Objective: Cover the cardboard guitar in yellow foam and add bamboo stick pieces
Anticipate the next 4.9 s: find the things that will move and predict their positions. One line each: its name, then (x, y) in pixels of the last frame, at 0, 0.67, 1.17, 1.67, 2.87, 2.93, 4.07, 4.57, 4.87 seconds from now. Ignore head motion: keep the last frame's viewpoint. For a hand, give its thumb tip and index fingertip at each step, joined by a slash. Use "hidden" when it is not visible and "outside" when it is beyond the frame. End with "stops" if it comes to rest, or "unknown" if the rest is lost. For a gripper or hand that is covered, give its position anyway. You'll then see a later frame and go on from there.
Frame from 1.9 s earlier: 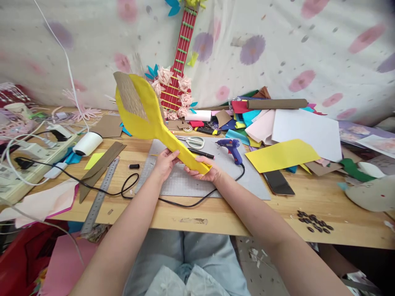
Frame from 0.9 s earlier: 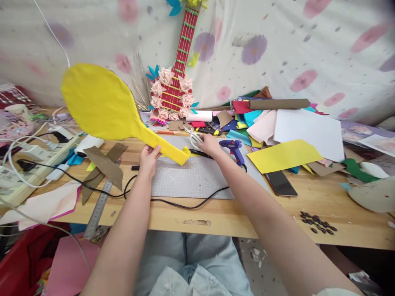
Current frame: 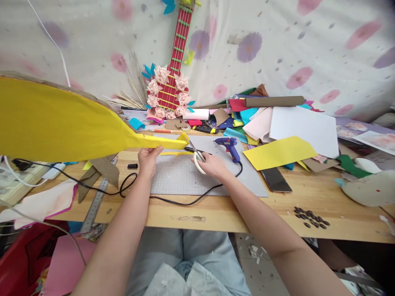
yellow foam-covered cardboard guitar: (77, 125) (78, 129) (79, 121) (106, 111) (135, 91) (137, 89) (146, 90) (145, 84) (141, 69)
white-handled scissors: (197, 157) (198, 158) (202, 153) (207, 147) (206, 150) (208, 151) (196, 148) (196, 149) (202, 144)
left hand: (163, 146)/(158, 144) (164, 146)/(159, 144) (164, 146)/(160, 144) (167, 147)/(163, 144) (167, 125)/(167, 131) (165, 124)/(165, 130) (166, 120)/(165, 127) (166, 121)/(165, 127) (166, 122)/(163, 123)

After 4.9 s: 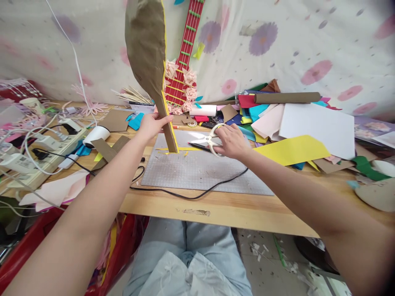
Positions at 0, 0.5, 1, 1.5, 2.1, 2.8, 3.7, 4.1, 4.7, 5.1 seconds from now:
yellow foam-covered cardboard guitar: (150, 62) (185, 53) (153, 56) (87, 132) (101, 159) (83, 140) (77, 120) (89, 113) (89, 116) (88, 124)
white-handled scissors: (209, 140) (192, 141) (198, 140) (207, 144) (199, 155) (203, 148) (204, 146) (205, 145) (205, 145) (201, 145)
small yellow foam offcut: hidden hidden hidden hidden hidden (194, 125) (202, 128) (203, 126) (202, 127) (199, 125)
left hand: (174, 116)/(170, 117) (187, 127)/(179, 121) (180, 137)/(177, 129) (169, 136)/(161, 137) (164, 137)/(158, 138) (173, 129)/(164, 131) (181, 127)/(172, 127) (183, 126)/(174, 125) (182, 126)/(172, 125) (180, 126)/(170, 126)
right hand: (207, 145)/(213, 137) (182, 148)/(190, 142) (188, 149)/(194, 143) (197, 145)/(202, 145) (199, 158)/(208, 155) (192, 144)/(199, 157) (200, 139)/(199, 156) (199, 137)/(199, 152) (198, 138)/(201, 151) (193, 141)/(202, 150)

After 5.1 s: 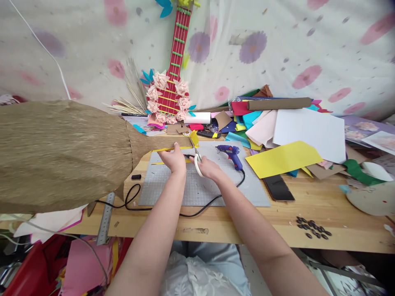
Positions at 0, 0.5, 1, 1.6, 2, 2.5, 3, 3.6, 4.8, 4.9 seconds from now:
yellow foam-covered cardboard guitar: (79, 153) (78, 159) (77, 163) (77, 162) (73, 151) (74, 139) (93, 143) (110, 135) (125, 134) (130, 127)
white-handled scissors: (197, 160) (198, 159) (198, 159) (199, 157) (204, 157) (205, 157) (203, 156) (198, 152) stops
small yellow foam offcut: (194, 138) (194, 139) (195, 140) (196, 140) (196, 149) (195, 151) stops
left hand: (175, 142)/(165, 142) (173, 143)/(164, 144) (172, 146)/(163, 147) (174, 146)/(164, 148) (171, 146)/(161, 144) (166, 155)/(161, 148) (164, 154)/(160, 152) (168, 154)/(164, 151) (181, 156)/(177, 158) (172, 152)/(167, 156)
right hand: (189, 157)/(199, 162) (192, 159)/(202, 163) (194, 159)/(203, 163) (193, 156)/(203, 162) (198, 155)/(203, 162) (200, 162)/(209, 161) (202, 158)/(209, 158) (189, 153)/(187, 153) (184, 164)/(184, 156) (189, 159)/(188, 156)

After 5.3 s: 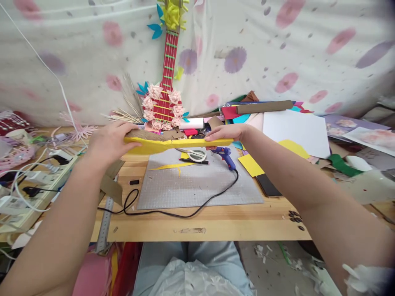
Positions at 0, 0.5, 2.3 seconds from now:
yellow foam-covered cardboard guitar: (164, 141) (154, 131) (176, 158)
left hand: (140, 143)/(138, 125) (134, 128)/(131, 131) (148, 147)/(155, 152)
right hand: (204, 135)/(203, 141) (200, 125)/(188, 132) (202, 148)/(194, 151)

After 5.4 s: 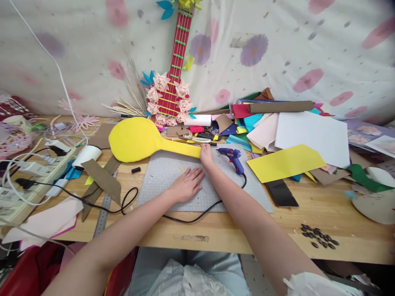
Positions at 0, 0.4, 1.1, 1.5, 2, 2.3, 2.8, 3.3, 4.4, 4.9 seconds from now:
yellow foam-covered cardboard guitar: (145, 141) (146, 141) (148, 142) (134, 151) stops
black marker pen: (212, 145) (212, 145) (212, 145) (212, 145) (212, 145) (212, 145) (212, 145) (212, 145) (182, 162) (177, 163)
black marker cap: (136, 170) (136, 170) (131, 159) (159, 153) (159, 153) (148, 151) (151, 150) (157, 152) (164, 162) hidden
left hand: (200, 185)/(203, 173) (174, 172)/(174, 160) (137, 161)/(135, 159) (161, 152)/(163, 149) (161, 155)/(161, 149) (148, 152)/(150, 150) (154, 151)/(154, 148) (159, 153)/(159, 150) (162, 155)/(161, 162) (165, 156)/(165, 163)

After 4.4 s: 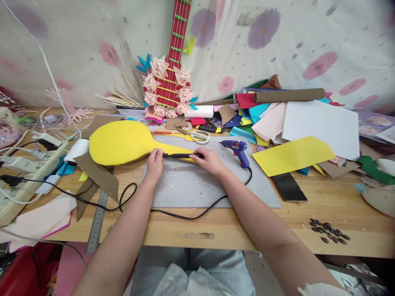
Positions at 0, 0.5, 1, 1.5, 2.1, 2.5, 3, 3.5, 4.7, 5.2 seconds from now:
yellow foam-covered cardboard guitar: (131, 143) (131, 143) (131, 143) (131, 143) (131, 143) (131, 143) (131, 143) (129, 144) (157, 182) (157, 154)
black marker pen: (183, 155) (179, 156) (177, 156) (174, 155) (165, 151) (163, 156) (183, 133) (182, 129) stops
black marker cap: (165, 155) hidden hidden hidden (152, 146) (148, 150) (173, 129) stops
right hand: (190, 156)/(192, 158) (185, 157)/(187, 158) (183, 156)/(185, 161) (177, 158)/(181, 160) (173, 158)/(174, 157) (169, 162)/(172, 159) (191, 137)/(193, 134) (169, 161)/(171, 144) (203, 142)/(191, 132) (193, 143)/(190, 144)

